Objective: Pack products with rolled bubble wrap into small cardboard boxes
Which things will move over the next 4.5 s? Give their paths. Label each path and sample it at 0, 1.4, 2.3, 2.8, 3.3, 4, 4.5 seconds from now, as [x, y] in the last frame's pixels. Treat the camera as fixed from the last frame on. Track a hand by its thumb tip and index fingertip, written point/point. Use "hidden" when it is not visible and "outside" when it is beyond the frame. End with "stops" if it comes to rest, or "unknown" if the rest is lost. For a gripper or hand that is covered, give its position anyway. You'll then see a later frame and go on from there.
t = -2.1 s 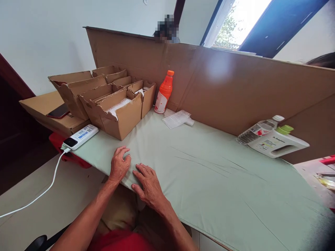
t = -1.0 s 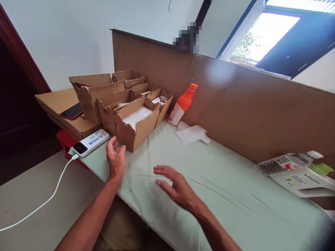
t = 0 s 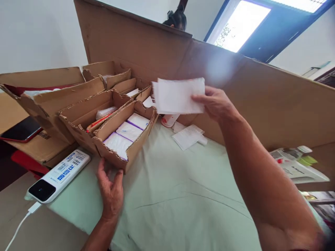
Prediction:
wide bubble wrap sheet: [180, 96] [192, 134] stops
rolled bubble wrap: [106, 112] [193, 97] [189, 113] [187, 120] stops
long bubble wrap strip: hidden [106, 112] [103, 101] [180, 102] [160, 128] stops
right hand: [187, 98]/[185, 96] [206, 103]/[209, 105] [111, 101]/[110, 103] [180, 94]/[177, 93] [126, 96]/[124, 96] [123, 101]/[120, 101] [177, 87]/[173, 86]

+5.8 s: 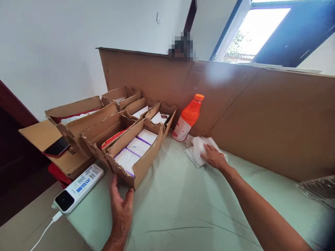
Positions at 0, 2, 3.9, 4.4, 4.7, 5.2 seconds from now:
small bubble wrap square: [119, 100] [127, 90] [207, 132] [212, 128] stops
rectangular bubble wrap sheet: hidden hidden hidden hidden [205, 141] [202, 134]
left hand: [130, 185]/[118, 173] [126, 90]/[123, 89] [105, 114]/[99, 118] unknown
right hand: [201, 151]/[203, 147] [162, 155]/[159, 149] [191, 142]/[194, 140] [209, 135]/[203, 128] [231, 150]/[228, 129] [196, 146]/[196, 137]

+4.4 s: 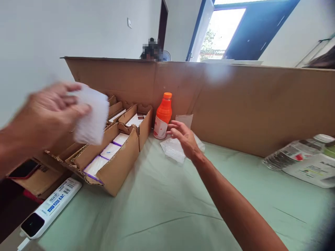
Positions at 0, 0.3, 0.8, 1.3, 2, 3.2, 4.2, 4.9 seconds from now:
cardboard box with purple-edged tissue packs: [107, 159] [107, 159] [107, 159] [107, 159] [120, 201] [197, 197] [194, 200] [229, 217]
rectangular bubble wrap sheet: hidden [172, 135] [179, 128] [179, 130] [179, 134] [179, 134] hidden [285, 216]
right hand: [172, 129]/[170, 123] [178, 139]/[179, 122] [172, 140]/[172, 132] [167, 136]/[166, 131] [164, 205]/[161, 212] [230, 181]/[219, 180] unknown

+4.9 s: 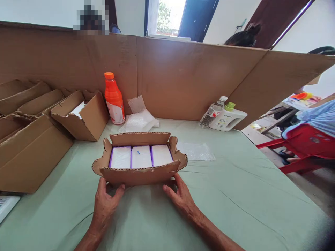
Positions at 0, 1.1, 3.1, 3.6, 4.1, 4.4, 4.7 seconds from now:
cardboard box with purple-edged tissue packs: [140, 161] [144, 167] [144, 167] [144, 167] [144, 167] [140, 158] [192, 173]
rectangular bubble wrap sheet: [196, 151] [194, 193] [147, 151] [151, 150] [140, 153] [140, 147] [190, 162]
left hand: [122, 182]/[114, 176] [130, 233]/[128, 209] [124, 153]/[107, 158] unknown
right hand: [164, 184]/[164, 174] [184, 211]/[187, 217] [174, 135]/[171, 137] [169, 136]/[170, 136] [192, 142]/[186, 146] [167, 173]/[168, 152] [210, 199]/[221, 177]

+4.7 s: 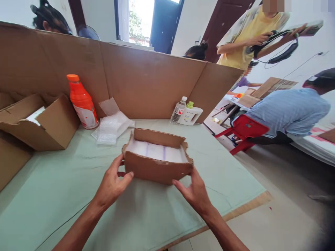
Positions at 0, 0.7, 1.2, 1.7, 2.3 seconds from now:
cardboard box with purple-edged tissue packs: [156, 159] [191, 157] [214, 130] [212, 128] [212, 128]
rectangular bubble wrap sheet: [156, 151] [195, 147] hidden hidden hidden
left hand: [132, 170]/[127, 154] [162, 166]/[156, 146] [137, 185]/[139, 173] [138, 185]/[142, 174] [154, 222]/[156, 199]
right hand: [174, 178]/[181, 159] [201, 169]/[220, 155] [212, 139]/[237, 135] [205, 146]/[215, 143] [163, 185]/[158, 171]

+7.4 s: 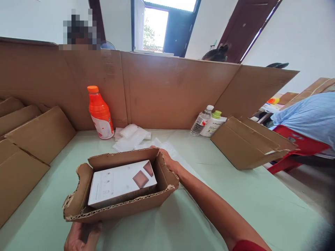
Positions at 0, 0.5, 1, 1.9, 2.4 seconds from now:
cardboard box with white product carton: [123, 187] [135, 184] [133, 183] [124, 183] [120, 183]
left hand: [95, 218]/[93, 210] [97, 219]/[95, 209] [97, 217]/[93, 202] [94, 224]/[93, 217] [90, 224]/[87, 213]

